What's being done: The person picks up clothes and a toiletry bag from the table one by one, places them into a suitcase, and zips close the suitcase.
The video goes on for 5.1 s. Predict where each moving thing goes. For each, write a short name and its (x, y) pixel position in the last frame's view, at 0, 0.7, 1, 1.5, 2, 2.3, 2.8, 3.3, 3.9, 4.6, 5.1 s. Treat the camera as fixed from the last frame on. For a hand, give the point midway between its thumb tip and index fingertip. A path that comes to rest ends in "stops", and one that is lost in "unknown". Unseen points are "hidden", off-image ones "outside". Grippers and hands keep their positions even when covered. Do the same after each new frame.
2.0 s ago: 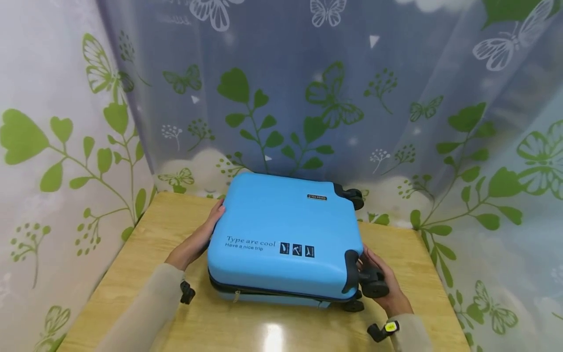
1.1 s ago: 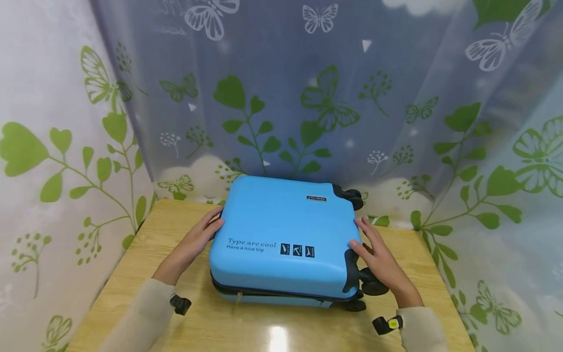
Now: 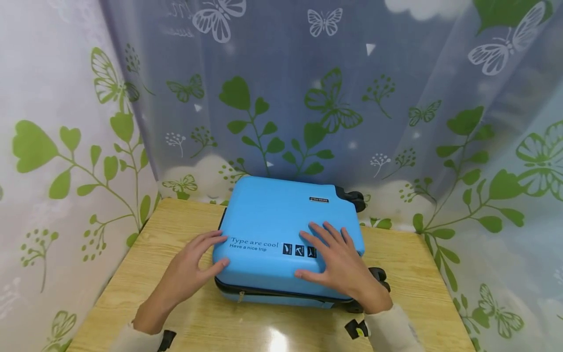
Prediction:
left hand: (231, 244) (225, 268) (233, 285) (244, 295) (238, 296) (229, 294) (209, 274) (214, 246) (225, 249) (232, 215) (245, 187)

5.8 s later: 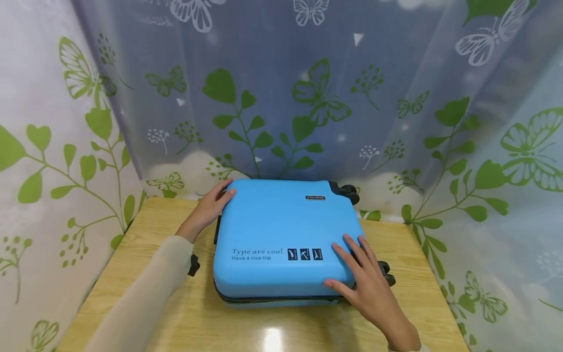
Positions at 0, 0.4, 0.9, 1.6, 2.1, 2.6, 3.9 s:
blue hard-shell suitcase: (289, 242) (290, 245) (287, 252) (285, 255) (284, 255) (282, 255) (275, 261)
left hand: (236, 183) (232, 188) (224, 198) (218, 202) (226, 195) (220, 198) (201, 213)
right hand: (327, 259) (331, 262) (330, 265) (335, 268) (337, 270) (337, 267) (368, 256)

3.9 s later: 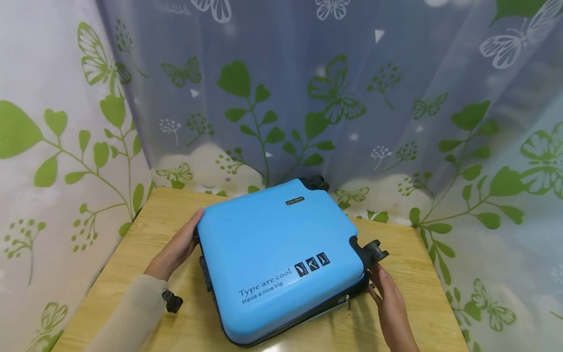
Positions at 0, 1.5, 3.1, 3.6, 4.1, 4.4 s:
blue hard-shell suitcase: (281, 257) (285, 258) (271, 266) (270, 266) (271, 266) (274, 267)
right hand: (375, 257) (371, 269) (358, 274) (353, 264) stops

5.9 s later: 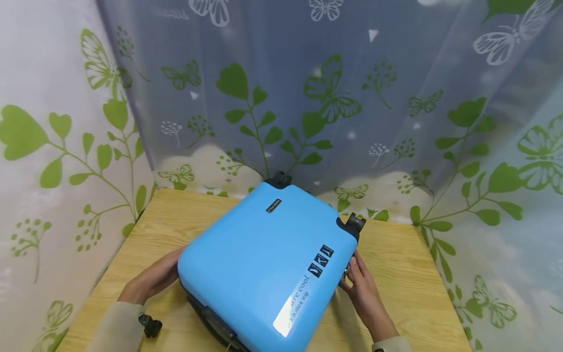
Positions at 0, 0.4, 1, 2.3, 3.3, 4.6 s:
blue hard-shell suitcase: (269, 268) (273, 267) (279, 265) (283, 254) stops
right hand: (349, 245) (348, 232) (350, 235) (343, 241) (320, 259) (316, 285)

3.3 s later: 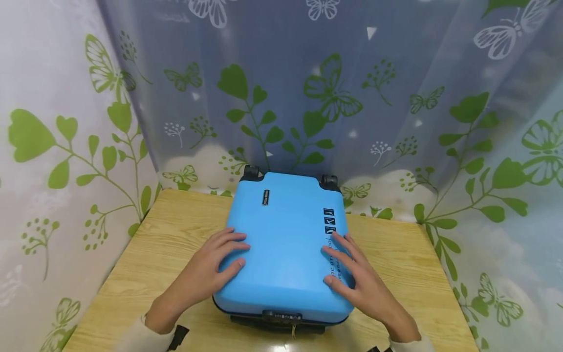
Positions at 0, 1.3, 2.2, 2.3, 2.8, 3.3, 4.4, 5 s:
left hand: (248, 249) (279, 314) (287, 334) (288, 334) (289, 328) (281, 325) (224, 310) (209, 291)
right hand: (321, 257) (316, 282) (318, 283) (318, 283) (318, 284) (319, 285) stops

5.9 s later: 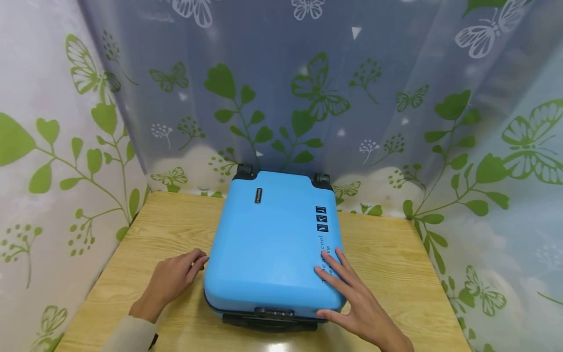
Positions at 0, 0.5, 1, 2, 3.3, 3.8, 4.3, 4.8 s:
blue hard-shell suitcase: (276, 248) (276, 248) (277, 248) (278, 252) (278, 261) stops
left hand: (211, 256) (215, 238) (223, 216) (221, 225) (208, 238) (204, 205) (210, 200) (209, 201)
right hand: (314, 284) (325, 270) (342, 263) (343, 266) (346, 253) (350, 262) (351, 271) (352, 273)

